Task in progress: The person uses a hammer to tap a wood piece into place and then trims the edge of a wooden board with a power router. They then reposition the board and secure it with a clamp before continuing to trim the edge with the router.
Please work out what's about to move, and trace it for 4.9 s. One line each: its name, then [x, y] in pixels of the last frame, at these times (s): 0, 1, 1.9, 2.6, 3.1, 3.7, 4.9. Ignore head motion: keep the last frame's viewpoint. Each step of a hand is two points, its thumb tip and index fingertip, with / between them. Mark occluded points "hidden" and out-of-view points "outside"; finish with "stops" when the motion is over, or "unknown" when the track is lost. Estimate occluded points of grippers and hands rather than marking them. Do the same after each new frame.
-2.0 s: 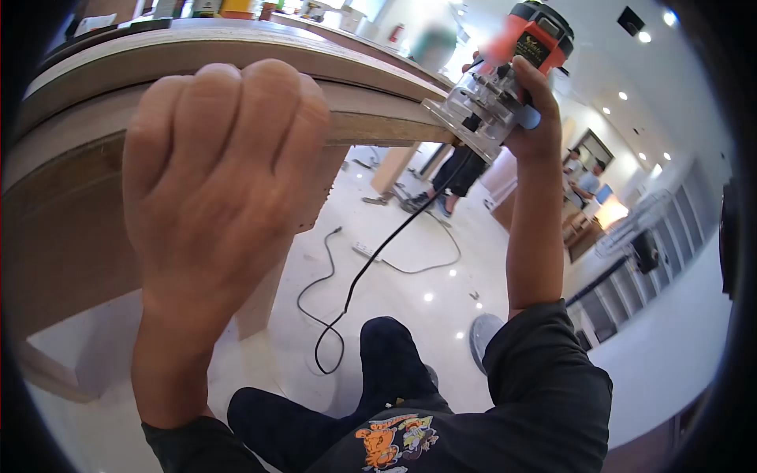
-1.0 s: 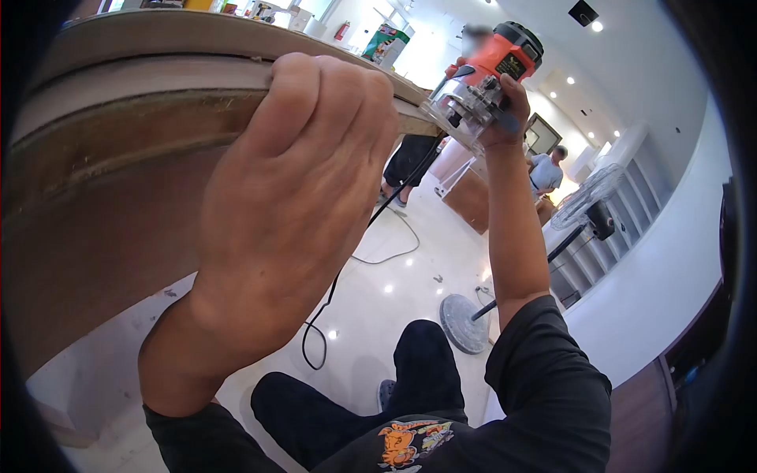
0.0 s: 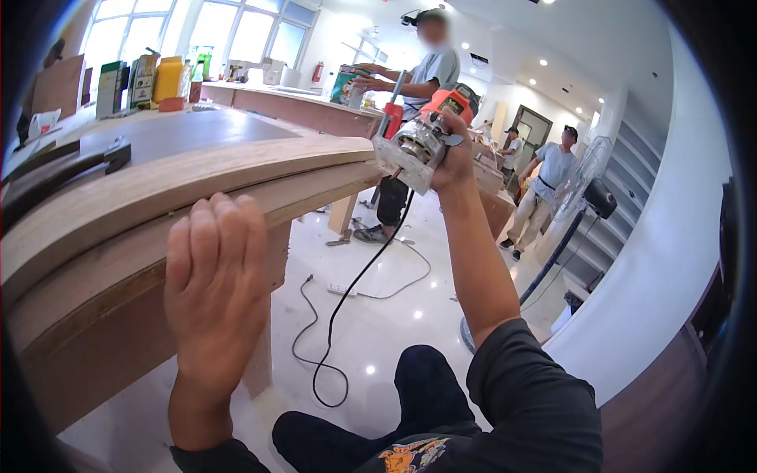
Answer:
orange trim router: [429, 132] [464, 185] [477, 195] [455, 192] [447, 198] [441, 225] [439, 203]
left hand: [240, 252]/[241, 202] [245, 243]/[237, 197] [232, 243]/[230, 195] [218, 251]/[227, 194] [223, 249]/[228, 191] [416, 276]/[418, 255] [402, 260]/[403, 235]
right hand: [446, 111]/[430, 112] [485, 164]/[476, 170] [502, 192]/[475, 170] [476, 184]/[450, 168] [464, 186]/[444, 183] [460, 209]/[440, 204] [457, 181]/[445, 181]

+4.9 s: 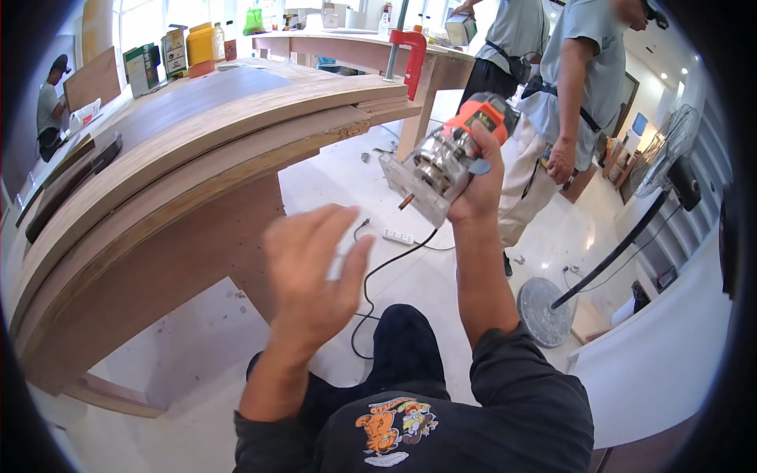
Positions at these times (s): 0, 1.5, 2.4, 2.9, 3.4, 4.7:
orange trim router: [452, 156] [343, 28] [321, 54] [350, 54] [384, 55] [381, 54]
right hand: [477, 126]/[462, 125] [334, 12]/[335, 19] [308, 31]/[309, 29] [340, 28]/[342, 31] [379, 34]/[379, 28] [383, 24]/[370, 26]

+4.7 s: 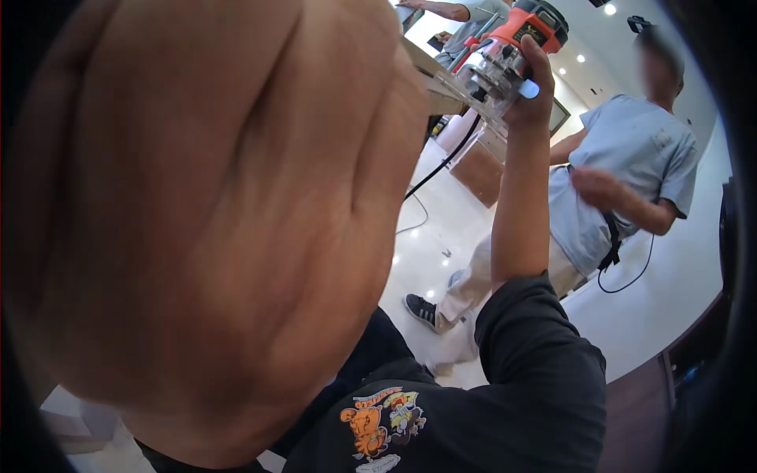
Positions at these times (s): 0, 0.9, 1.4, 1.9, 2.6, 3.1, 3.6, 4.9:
orange trim router: [506, 59] [510, 62] [521, 63] [539, 77] [565, 107] [559, 111] [552, 130] [560, 171]
left hand: [278, 135]/[345, 37] [182, 155]/[265, 16] [182, 147]/outside [188, 152]/outside [188, 168]/outside [181, 183]/outside [220, 214]/outside [174, 161]/outside
right hand: [534, 45]/[502, 31] [541, 33]/[520, 27] [541, 32]/[527, 28] [570, 52]/[557, 50] [595, 120]/[584, 108] [585, 123]/[569, 106] [551, 158]/[565, 160] [559, 165]/[550, 169]

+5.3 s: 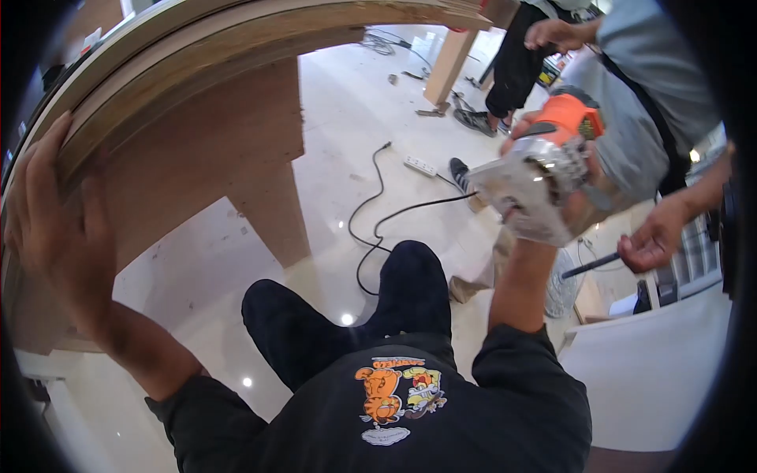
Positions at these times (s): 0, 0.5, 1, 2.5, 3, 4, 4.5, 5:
orange trim router: [546, 160] [464, 212] [474, 221] [435, 218] [434, 217] [503, 176] [582, 12] outside
left hand: [70, 164]/[60, 118] [57, 185]/[50, 160] [57, 185]/[46, 166] [409, 254]/[399, 256] [410, 250]/[405, 260] unknown
right hand: [592, 152]/[535, 129] [491, 208]/[464, 183] [500, 227]/[478, 192] [452, 208]/[433, 199] [454, 208]/[433, 197] [548, 175]/[505, 141] [630, 2]/outside unknown

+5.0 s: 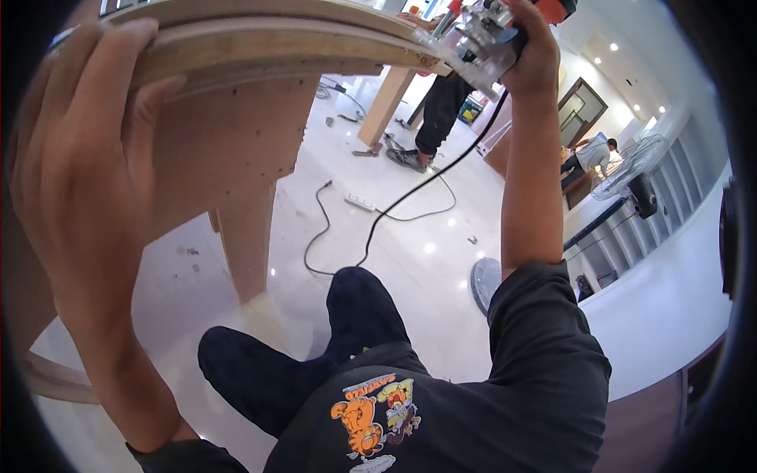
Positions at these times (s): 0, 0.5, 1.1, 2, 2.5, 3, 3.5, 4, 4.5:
orange trim router: [494, 26] [469, 10] [470, 7] [476, 4] [479, 6] [479, 11] [482, 19] [476, 7] [463, 7]
left hand: [116, 94]/[141, 33] [131, 99]/[153, 46] [137, 120]/[145, 65] [136, 76]/[132, 32] [141, 74]/[131, 32] [132, 103]/[137, 42] [137, 95]/[135, 29] [145, 94]/[144, 26] [425, 114]/[428, 59]
right hand: outside outside outside outside outside [505, 2]/outside [516, 12]/outside outside outside

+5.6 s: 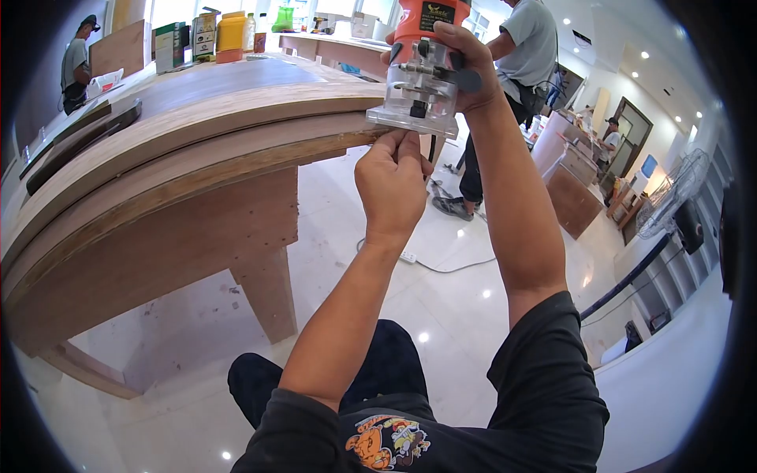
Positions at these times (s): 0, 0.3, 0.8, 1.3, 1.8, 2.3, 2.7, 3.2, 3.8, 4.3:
orange trim router: [423, 57] [423, 56] [420, 57] [419, 66] [423, 61] [422, 57] [412, 55] [403, 52] [420, 52] [405, 53]
left hand: [416, 131]/[420, 134] [416, 130]/[419, 131] [388, 165]/[395, 160] [63, 251]/[41, 221] [81, 270]/[55, 222] [81, 253]/[62, 221] [69, 251]/[55, 226] [63, 246]/[48, 230] [64, 239]/[51, 226] [61, 250]/[49, 228]
right hand: [443, 28]/[394, 30] [440, 29]/[393, 28] [434, 30]/[395, 29] [430, 38]/[402, 26] [434, 37]/[412, 21] [432, 34]/[411, 22] [416, 29]/[402, 34] [410, 27]/[393, 36] [427, 32]/[406, 35] [411, 34]/[401, 37]

